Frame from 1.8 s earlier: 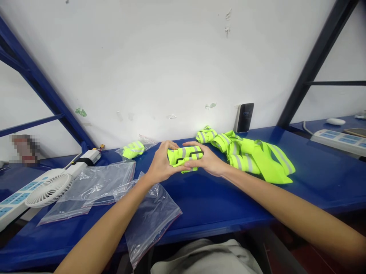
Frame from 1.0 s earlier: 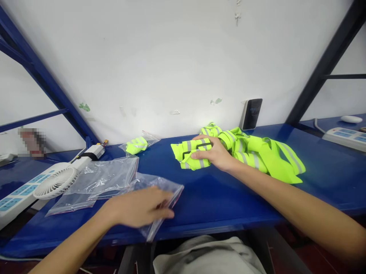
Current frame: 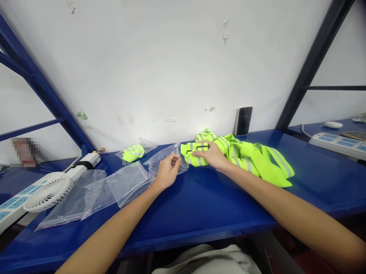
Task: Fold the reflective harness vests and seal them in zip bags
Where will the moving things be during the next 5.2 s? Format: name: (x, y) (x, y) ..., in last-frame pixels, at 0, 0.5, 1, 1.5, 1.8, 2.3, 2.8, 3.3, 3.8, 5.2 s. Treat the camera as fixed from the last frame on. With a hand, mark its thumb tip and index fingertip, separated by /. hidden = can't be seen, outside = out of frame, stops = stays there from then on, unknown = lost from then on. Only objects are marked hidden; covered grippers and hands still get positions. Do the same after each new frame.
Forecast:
neon reflective harness vest: (195, 154) (193, 159) (194, 156) (191, 155) (190, 156) (192, 158) (193, 158) (191, 159) (191, 165) (177, 165)
clear zip bag: (164, 160) (163, 158) (161, 156) (157, 152) (156, 155) (161, 158) (164, 157) (167, 161) (172, 163) (176, 168)
left hand: (182, 159)/(181, 162) (176, 158)/(179, 160) (179, 160)/(182, 161) (179, 160)/(179, 160) (183, 160)/(182, 164) (185, 170)/(189, 150) (185, 169)/(187, 148) (189, 171)/(191, 147) (193, 177)/(194, 150) (192, 180)/(197, 167)
right hand: (192, 154)/(196, 145) (191, 157)/(193, 146) (192, 154)/(195, 146) (189, 154)/(193, 147) (188, 155)/(192, 149) (188, 155)/(192, 149) (190, 155)/(191, 150) (189, 155)/(191, 149) (190, 159)/(190, 150) (188, 167)/(186, 161)

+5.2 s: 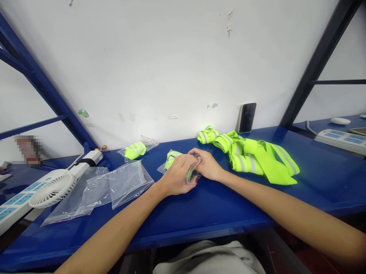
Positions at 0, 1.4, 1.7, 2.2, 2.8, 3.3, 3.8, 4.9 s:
neon reflective harness vest: (178, 162) (186, 171) (188, 179) (191, 177) (199, 185) stops
clear zip bag: (177, 165) (188, 168) (190, 176) (192, 174) (200, 184) stops
left hand: (194, 177)/(199, 164) (178, 149)/(181, 155) (173, 149)/(171, 157) (176, 149)/(176, 156) (184, 155)/(183, 159) stops
right hand: (190, 164)/(187, 159) (194, 147)/(196, 151) (194, 148)/(196, 152) (199, 151)/(198, 152) (190, 155)/(191, 160) (189, 157)/(187, 159) stops

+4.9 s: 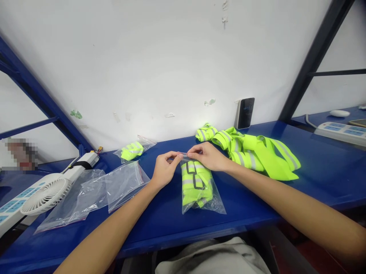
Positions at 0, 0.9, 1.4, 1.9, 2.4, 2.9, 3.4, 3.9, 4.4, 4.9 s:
neon reflective harness vest: (197, 183) (199, 185) (192, 180) (190, 174) (164, 164) (172, 168) (183, 161) (166, 147) (160, 142) (159, 142)
clear zip bag: (199, 184) (201, 187) (193, 179) (191, 173) (163, 160) (171, 163) (183, 161) (166, 147) (162, 143) (160, 142)
left hand: (184, 155)/(184, 157) (187, 155)/(185, 159) (178, 150)/(177, 153) (172, 149)/(173, 150) (147, 140)/(149, 146) (161, 142)/(162, 146) (170, 153)/(174, 150) (186, 170)/(193, 173) (188, 175)/(193, 179) (188, 176)/(193, 181)
right hand: (188, 155)/(187, 159) (188, 158)/(189, 160) (194, 152)/(196, 155) (199, 145)/(201, 148) (206, 138)/(215, 144) (191, 150)/(193, 154) (196, 151)/(194, 143) (175, 151)/(176, 144) (174, 144)/(173, 135) (202, 144)/(198, 132)

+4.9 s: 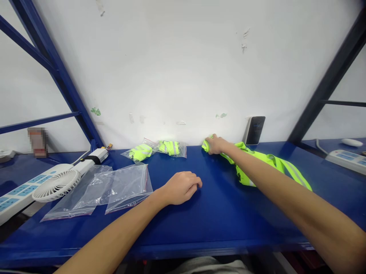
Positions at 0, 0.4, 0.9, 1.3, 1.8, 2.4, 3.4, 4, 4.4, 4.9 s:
neon reflective harness vest: (209, 144) (193, 158) (187, 172) (187, 172) (194, 167) (196, 177) (199, 190) (196, 204) (204, 208) (203, 209)
left hand: (195, 185)/(200, 190) (189, 169)/(193, 162) (193, 172)/(189, 159) (188, 166)/(181, 151) (196, 180)/(198, 177) (193, 171)/(192, 165) (189, 158)/(186, 155) (183, 155)/(184, 151) (191, 173)/(193, 155) (183, 152)/(183, 153)
right hand: (209, 154)/(206, 142) (195, 166)/(192, 147) (192, 179)/(192, 154) (196, 173)/(198, 152) (199, 163)/(195, 159) (198, 177)/(191, 159) (206, 154)/(200, 143) (199, 161)/(198, 161) (202, 154)/(200, 151) (198, 161)/(193, 153)

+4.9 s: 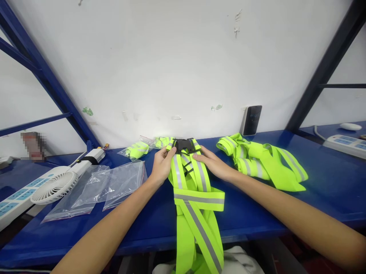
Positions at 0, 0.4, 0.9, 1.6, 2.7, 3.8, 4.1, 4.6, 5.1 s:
neon reflective harness vest: (196, 202) (196, 202) (206, 205) (214, 204) (211, 192) (216, 198) (216, 204) (209, 206) (202, 192)
left hand: (178, 147)/(178, 148) (178, 146)/(180, 144) (186, 155)/(190, 149) (179, 159)/(179, 176) (186, 165)/(189, 162) (181, 147)/(180, 154) (186, 151)/(182, 147) (183, 150)/(184, 149) (173, 128)/(174, 126)
right hand: (193, 155)/(189, 147) (193, 154)/(190, 148) (200, 145)/(194, 144) (202, 139)/(199, 147) (226, 118)/(219, 124) (216, 129)/(214, 138) (211, 134)/(203, 128) (199, 148)/(192, 133) (208, 128)/(208, 126)

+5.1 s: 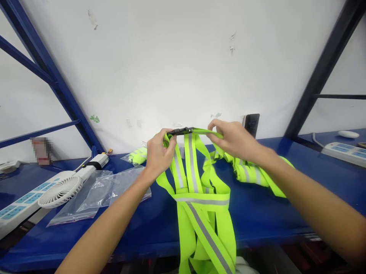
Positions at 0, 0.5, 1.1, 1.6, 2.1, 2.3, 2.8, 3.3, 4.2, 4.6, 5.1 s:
neon reflective harness vest: (201, 198) (203, 180) (203, 199) (204, 206) (200, 208) (199, 207) (198, 205) (199, 208) (197, 204) stops
left hand: (174, 136)/(176, 134) (181, 87)/(178, 90) (178, 137)/(179, 127) (171, 146)/(172, 134) (188, 155)/(187, 146) (187, 154)/(187, 148) (188, 157)/(187, 151) (187, 158)/(189, 148) (186, 150)/(190, 146) (189, 148)/(188, 152) (192, 150)/(190, 147)
right hand: (207, 136)/(207, 135) (208, 112)/(217, 122) (187, 140)/(187, 121) (195, 143)/(197, 137) (194, 151)/(193, 142) (197, 152)/(191, 142) (190, 161)/(187, 142) (192, 162)/(189, 145) (191, 152)/(190, 145) (194, 157)/(193, 149) (197, 150)/(196, 145)

